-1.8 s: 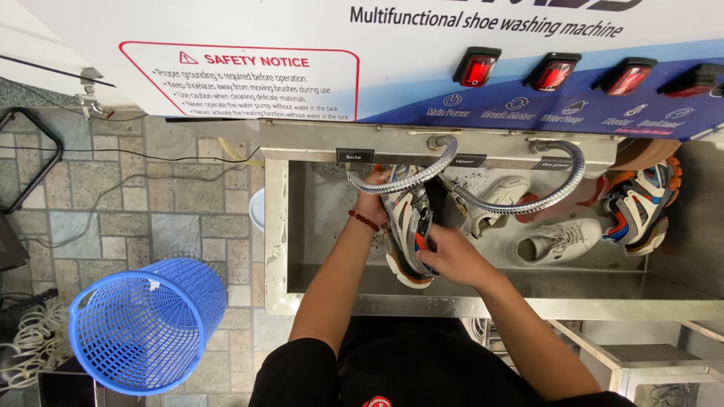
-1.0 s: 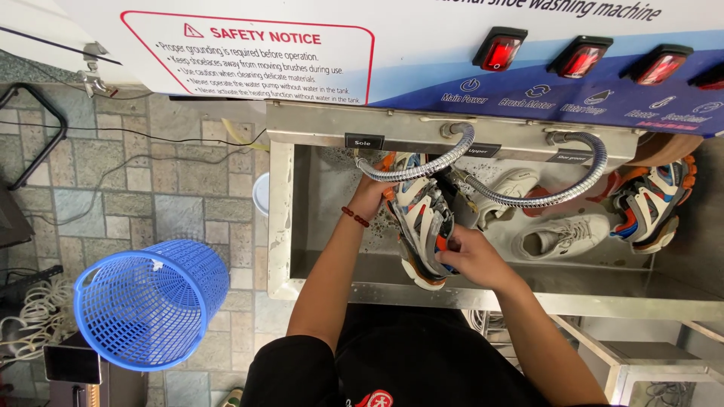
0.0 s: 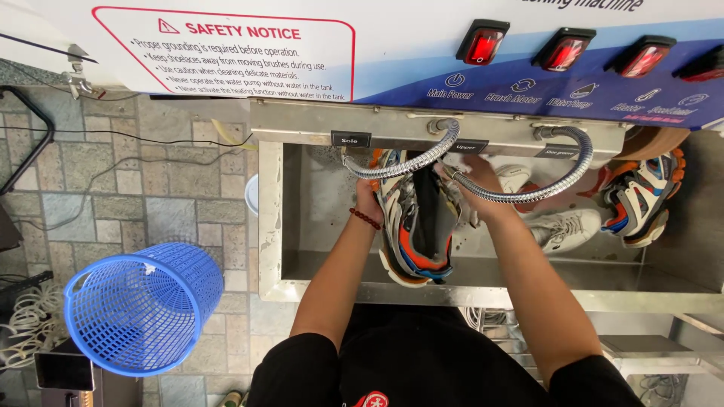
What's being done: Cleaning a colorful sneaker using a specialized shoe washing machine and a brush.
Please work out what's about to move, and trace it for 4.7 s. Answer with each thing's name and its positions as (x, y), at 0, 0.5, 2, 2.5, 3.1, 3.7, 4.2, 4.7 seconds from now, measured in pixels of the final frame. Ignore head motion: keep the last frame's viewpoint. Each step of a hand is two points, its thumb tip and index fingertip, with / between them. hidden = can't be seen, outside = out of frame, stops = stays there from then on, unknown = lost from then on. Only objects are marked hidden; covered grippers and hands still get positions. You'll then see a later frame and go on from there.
white, orange and blue sneaker: (414, 217) (418, 226) (404, 224) (409, 214) (407, 215) (405, 199) (395, 195) (397, 185)
left hand: (376, 165)/(387, 157) (375, 167)/(386, 153) (366, 178)/(382, 170) (363, 175)/(370, 161) (379, 187)/(397, 169) (376, 145)/(387, 143) (368, 150)/(375, 149) (378, 146)/(384, 146)
right hand: (447, 157)/(460, 137) (436, 165)/(435, 157) (443, 209)/(445, 200) (470, 207)/(457, 205) (488, 198)/(444, 173) (469, 154)/(452, 134) (460, 146)/(439, 127) (463, 133)/(446, 112)

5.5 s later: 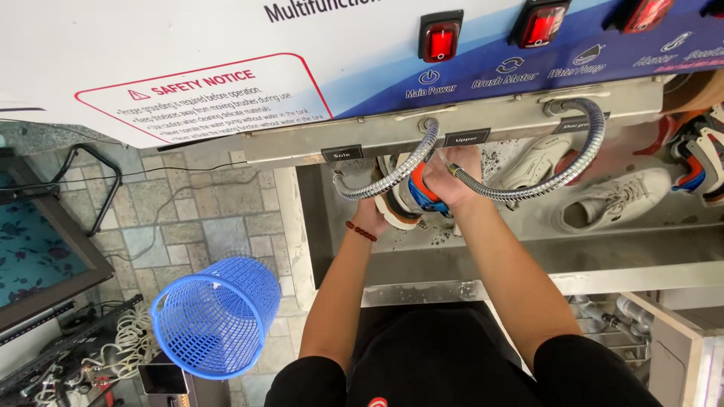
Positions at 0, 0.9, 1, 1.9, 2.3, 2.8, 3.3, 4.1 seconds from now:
white, orange and blue sneaker: (411, 187) (415, 160) (408, 159) (397, 163) (406, 168) (401, 167) (404, 164) (422, 178)
left hand: (387, 185)/(394, 171) (381, 140)/(391, 132) (379, 146)/(393, 145) (363, 141)/(376, 137) (376, 144)/(390, 138) (408, 178)/(381, 149) (413, 171)/(388, 141) (403, 154)/(398, 151)
right hand: (454, 126)/(432, 122) (423, 162)/(423, 149) (422, 152)/(424, 146) (416, 165)/(423, 145) (428, 161)/(431, 143) (433, 188)/(432, 171) (433, 159)/(436, 144) (443, 159)/(442, 143)

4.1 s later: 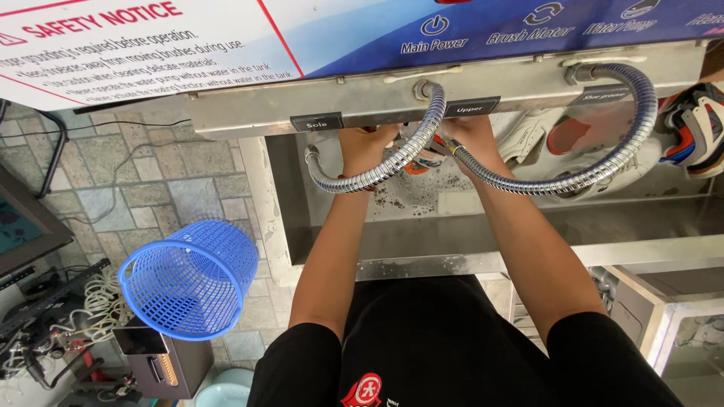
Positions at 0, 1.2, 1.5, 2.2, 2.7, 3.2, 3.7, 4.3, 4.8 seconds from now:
white, orange and blue sneaker: (419, 149) (409, 178) (405, 173) (424, 181) (419, 190) (409, 191) (350, 183) (372, 200) (402, 203)
left hand: (397, 122)/(391, 119) (389, 136)/(396, 124) (381, 134)/(386, 128) (397, 143)/(405, 131) (395, 160)/(398, 129) (377, 181)/(398, 142) (317, 187)/(330, 150) (343, 199)/(358, 165) (425, 166)/(412, 132)
right hand: (442, 129)/(441, 110) (439, 104)/(434, 96) (440, 128)/(431, 117) (455, 145)/(451, 130) (434, 177)/(426, 162) (418, 216)/(411, 195) (455, 198)/(445, 179) (450, 151)/(448, 144) (447, 140)/(438, 128)

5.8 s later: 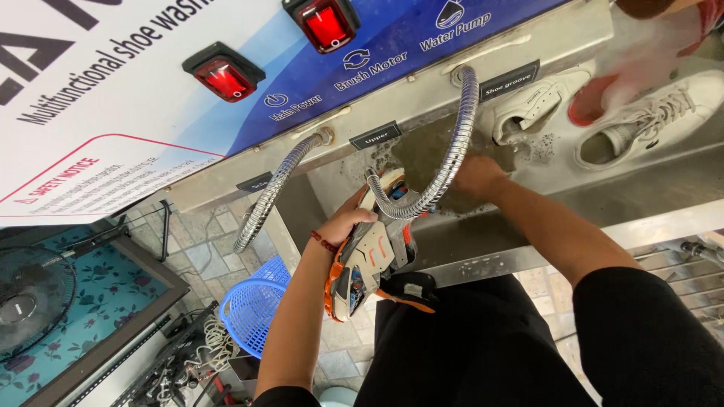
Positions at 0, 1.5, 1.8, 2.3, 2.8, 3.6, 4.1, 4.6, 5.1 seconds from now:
white, orange and blue sneaker: (371, 245) (389, 234) (395, 232) (401, 232) (411, 234) (417, 234) (420, 236) stops
white cleaning sponge: hidden (421, 145) (402, 158) (385, 166) (423, 145) (438, 165) (450, 160) (421, 178) (429, 165)
left hand: (374, 217)/(375, 182) (381, 203)/(387, 166) (383, 200)/(382, 162) (390, 185)/(381, 152) (399, 199)/(387, 156) (412, 210)/(389, 160) (415, 216)/(399, 164) (408, 215)/(398, 167) (414, 216)/(400, 168)
right hand: (448, 181)/(454, 171) (425, 161)/(420, 141) (412, 169)/(401, 158) (402, 174)/(395, 157) (434, 147)/(420, 131) (450, 171)/(453, 156) (456, 164)/(450, 147) (435, 169)/(425, 171) (437, 165)/(427, 163)

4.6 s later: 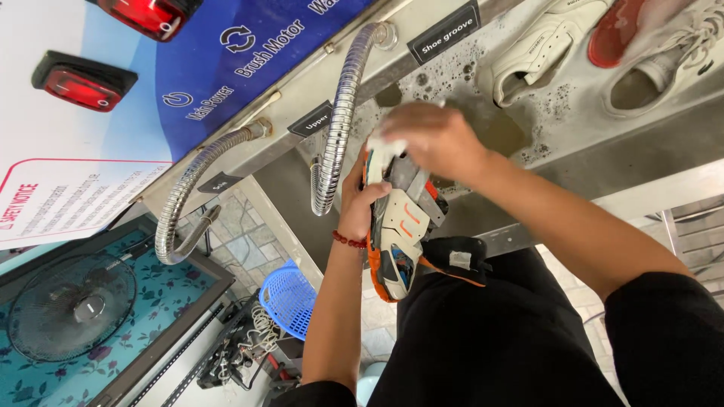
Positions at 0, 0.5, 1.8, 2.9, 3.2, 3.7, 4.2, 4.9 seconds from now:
white cleaning sponge: (387, 147) (395, 132) (388, 139) (382, 144) (381, 147) (381, 143) (377, 148) (421, 126)
left hand: (384, 189)/(374, 139) (389, 189)/(376, 140) (382, 185)/(365, 130) (384, 199)/(370, 154) (380, 205)/(372, 176) (375, 222)/(365, 161) (377, 219)/(362, 162) (381, 231)/(356, 163)
right hand: (403, 136)/(388, 140) (405, 131)/(390, 130) (375, 173)/(371, 173) (373, 178)/(374, 184) (376, 181)/(369, 184) (394, 139)/(373, 141) (390, 150)/(372, 154) (418, 134)/(428, 113)

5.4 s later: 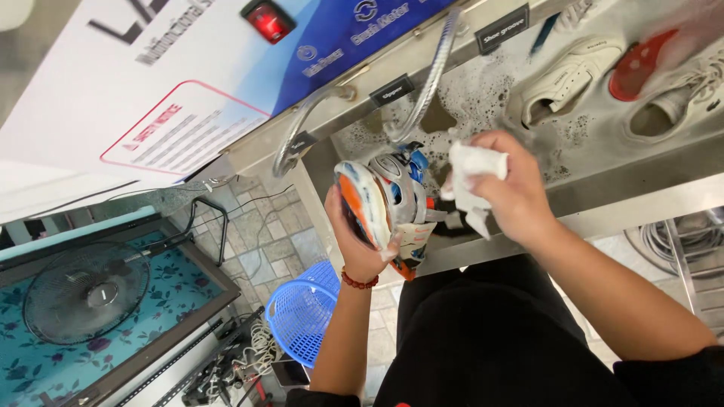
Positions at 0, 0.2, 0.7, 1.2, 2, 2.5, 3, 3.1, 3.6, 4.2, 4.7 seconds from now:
white, orange and blue sneaker: (388, 207) (371, 221) (364, 230) (352, 233) (373, 205) (375, 210) (375, 212) (373, 214) (372, 215) (373, 222) (372, 221)
white cleaning sponge: (473, 179) (428, 222) (402, 227) (397, 233) (408, 220) (393, 245) (410, 236) (394, 247) (410, 215) (404, 226) (399, 211)
left hand: (399, 233)/(337, 186) (403, 237)/(325, 225) (385, 249)/(326, 218) (362, 261)/(343, 235) (394, 232)/(378, 228) (396, 236)/(375, 232) (391, 240)/(375, 237) (393, 238)/(371, 236) (391, 240)/(367, 241) (392, 254)/(364, 252) (395, 252)/(366, 249)
right hand: (469, 179)/(471, 153) (415, 218)/(412, 197) (387, 244)/(388, 217) (390, 251)/(386, 224) (412, 229)/(405, 214) (408, 244)/(395, 240) (411, 241)/(406, 237) (402, 249)/(397, 244) (416, 223)/(411, 216) (415, 228)/(403, 222) (406, 213)/(399, 208)

